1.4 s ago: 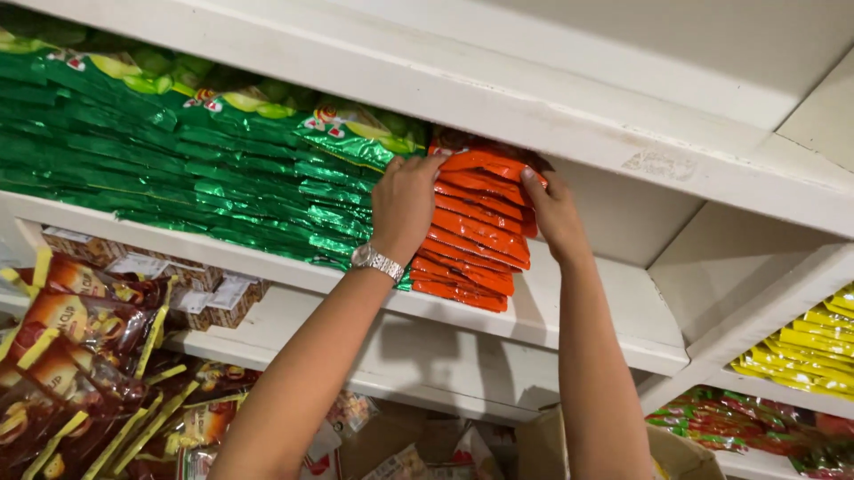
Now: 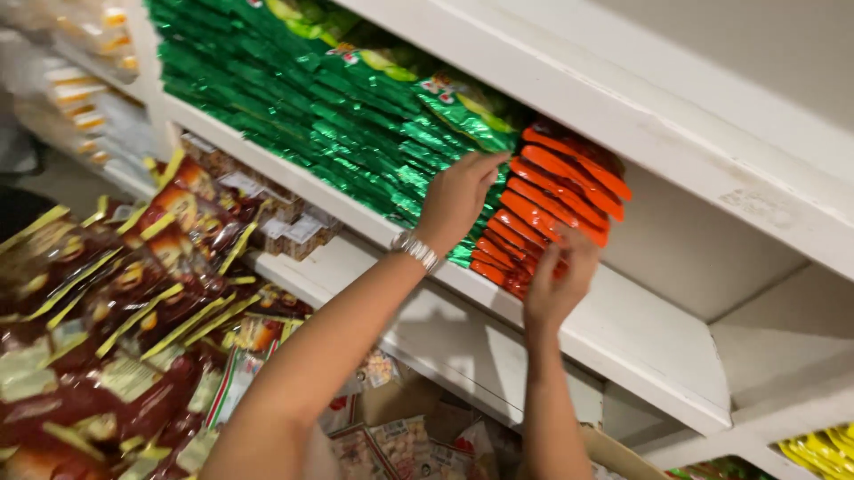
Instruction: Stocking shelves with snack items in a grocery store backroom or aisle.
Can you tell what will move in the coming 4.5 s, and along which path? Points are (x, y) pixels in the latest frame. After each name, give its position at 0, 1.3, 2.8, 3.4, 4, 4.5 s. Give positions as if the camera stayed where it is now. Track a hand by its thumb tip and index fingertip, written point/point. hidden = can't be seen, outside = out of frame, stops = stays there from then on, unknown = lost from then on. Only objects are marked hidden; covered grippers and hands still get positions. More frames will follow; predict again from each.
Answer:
orange candy packet: hidden hidden (647, 346) (628, 318) (628, 307) hidden
right hand: (554, 244)/(559, 227) (370, 355)/(360, 347) (661, 367)/(655, 355) (644, 336)/(657, 319) (585, 328)/(600, 304) (441, 352)/(434, 334)

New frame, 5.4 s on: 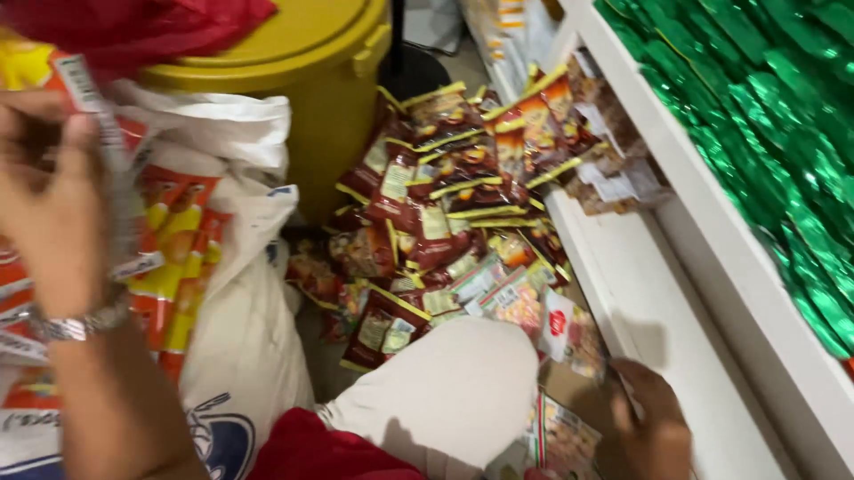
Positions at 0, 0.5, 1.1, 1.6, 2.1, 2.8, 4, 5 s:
orange candy packet: (87, 147) (692, 375) outside outside outside outside hidden outside
orange candy packet: hidden hidden hidden hidden hidden hidden outside (603, 356)
left hand: (113, 131)/(109, 127) (656, 306)/(649, 287) outside outside outside outside (71, 180)/(69, 174) (631, 319)/(616, 305)
right hand: (615, 387)/(622, 364) (650, 402)/(751, 385) outside outside outside outside (610, 378)/(602, 362) (587, 404)/(646, 388)

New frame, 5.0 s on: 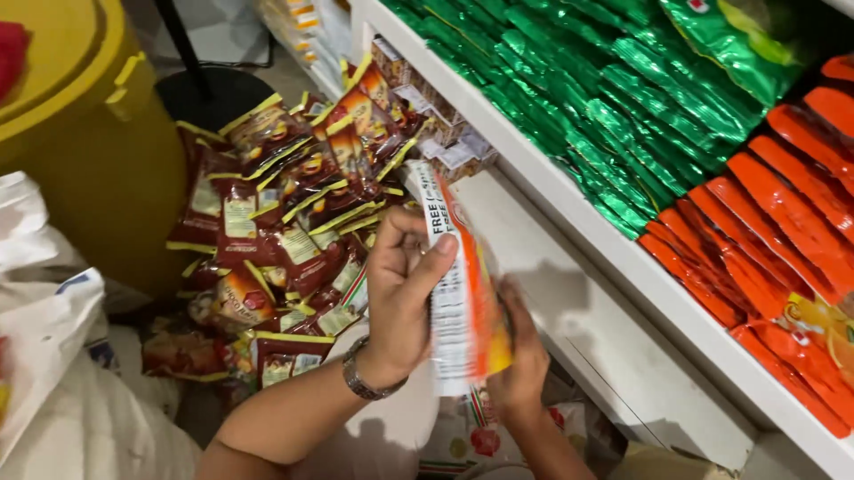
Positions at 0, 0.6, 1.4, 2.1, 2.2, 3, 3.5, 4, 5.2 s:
orange candy packet: (460, 280) (538, 252) outside (853, 331) (848, 325) hidden hidden hidden outside
orange candy packet: hidden hidden hidden hidden hidden hidden outside outside (591, 280)
left hand: (445, 237)/(433, 231) (483, 282)/(476, 234) (790, 407)/(798, 339) (781, 334)/(788, 314) (770, 326)/(778, 306) (585, 319)/(585, 305) (2, 344)/outside outside (518, 340)/(522, 295)
right hand: (481, 327)/(514, 290) (544, 303)/(542, 285) outside outside outside (726, 287)/(707, 258) (521, 297)/(504, 290) (502, 312)/(488, 305) (563, 376)/(589, 329)

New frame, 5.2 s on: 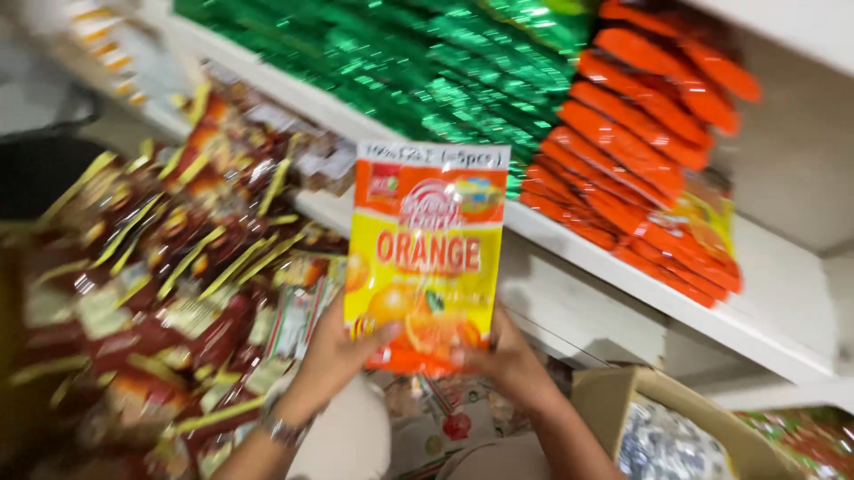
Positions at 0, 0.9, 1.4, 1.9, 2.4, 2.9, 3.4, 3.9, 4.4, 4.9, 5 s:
orange candy packet: (427, 256) (738, 228) (694, 208) (687, 200) (659, 221) stops
orange candy packet: hidden hidden hidden hidden hidden outside outside outside (317, 280) (354, 295) (364, 286)
left hand: (399, 334)/(392, 288) (669, 254)/(662, 206) (639, 237)/(648, 217) (615, 230)/(635, 208) (376, 324)/(382, 297) outside outside outside (254, 281)/(223, 250) (286, 269)/(266, 234) (273, 277)/(252, 243)
right hand: (454, 346)/(465, 292) (754, 279)/(769, 257) (721, 240)/(724, 227) (725, 238)/(732, 218) (465, 255)/(446, 242) (383, 321)/(368, 311) (381, 322)/(365, 314) (371, 334)/(351, 326) (367, 327)/(396, 264) (394, 294)/(389, 283) (411, 280)/(404, 272)

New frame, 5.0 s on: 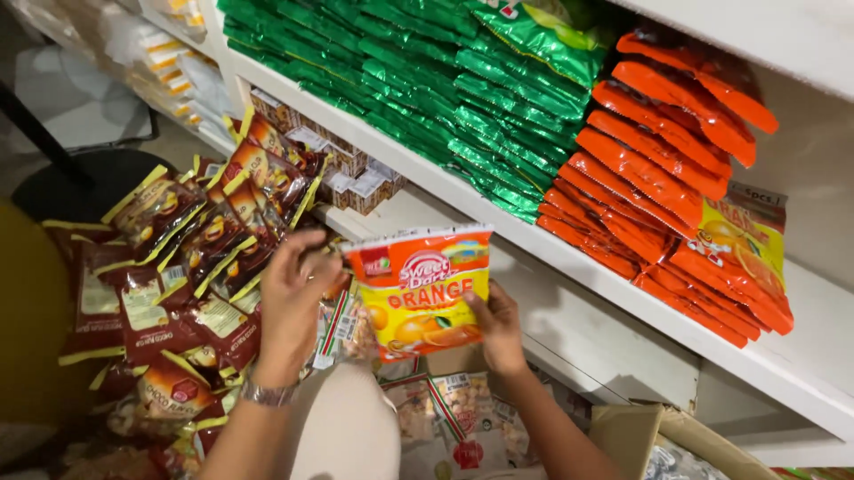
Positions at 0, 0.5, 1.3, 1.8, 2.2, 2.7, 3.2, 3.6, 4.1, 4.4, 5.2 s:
orange candy packet: (422, 293) (429, 274) (745, 316) (788, 282) (770, 246) (770, 238) stops
orange candy packet: hidden hidden hidden hidden hidden hidden outside outside outside (29, 394) (610, 359)
left hand: (344, 274)/(330, 241) (388, 325)/(383, 288) (630, 397)/(644, 305) (711, 302)/(714, 284) (689, 262)/(692, 248) (635, 269)/(643, 253) (181, 380)/(177, 364) outside outside (88, 401)/outside (526, 393)/(535, 362)
right hand: (465, 295)/(459, 286) (465, 296)/(457, 282) (703, 429)/(716, 386) (803, 358)/(845, 341) (773, 299)/(814, 283) (740, 291)/(784, 271) (444, 322)/(438, 308) (428, 336)/(420, 318) (421, 347)/(411, 332) (397, 385)/(387, 334) (622, 402)/(619, 379)

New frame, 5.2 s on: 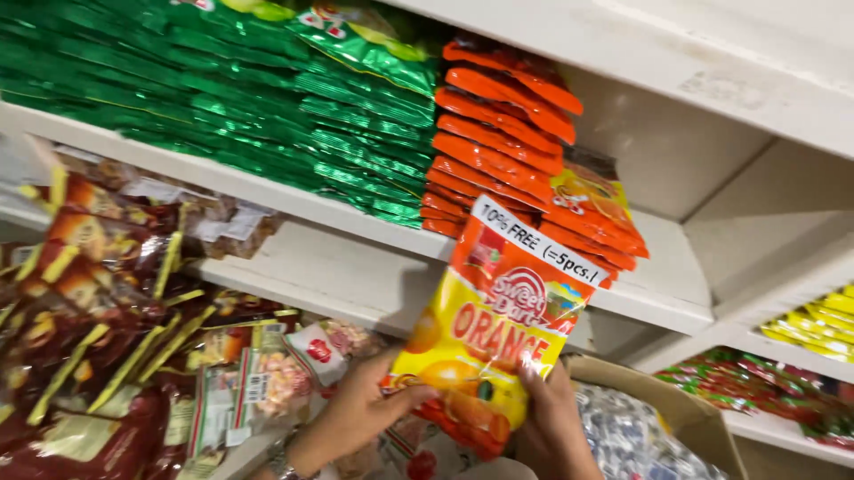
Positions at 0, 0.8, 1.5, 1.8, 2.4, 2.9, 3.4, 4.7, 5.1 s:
orange candy packet: (496, 331) (616, 265) (599, 199) (602, 192) hidden hidden hidden (625, 194) hidden
orange candy packet: hidden hidden hidden hidden hidden hidden hidden (602, 337) (645, 226)
left hand: (433, 391)/(436, 357) (561, 276)/(554, 245) (555, 216)/(552, 210) (554, 213)/(550, 206) (226, 410)/(223, 388) outside unknown
right hand: (521, 362)/(515, 342) (650, 335)/(670, 287) (644, 225)/(640, 212) (632, 224)/(637, 207) (356, 299)/(341, 287) (337, 387)/(321, 374) (317, 415)/(300, 404) (627, 386)/(626, 357) (700, 250)/(682, 235)

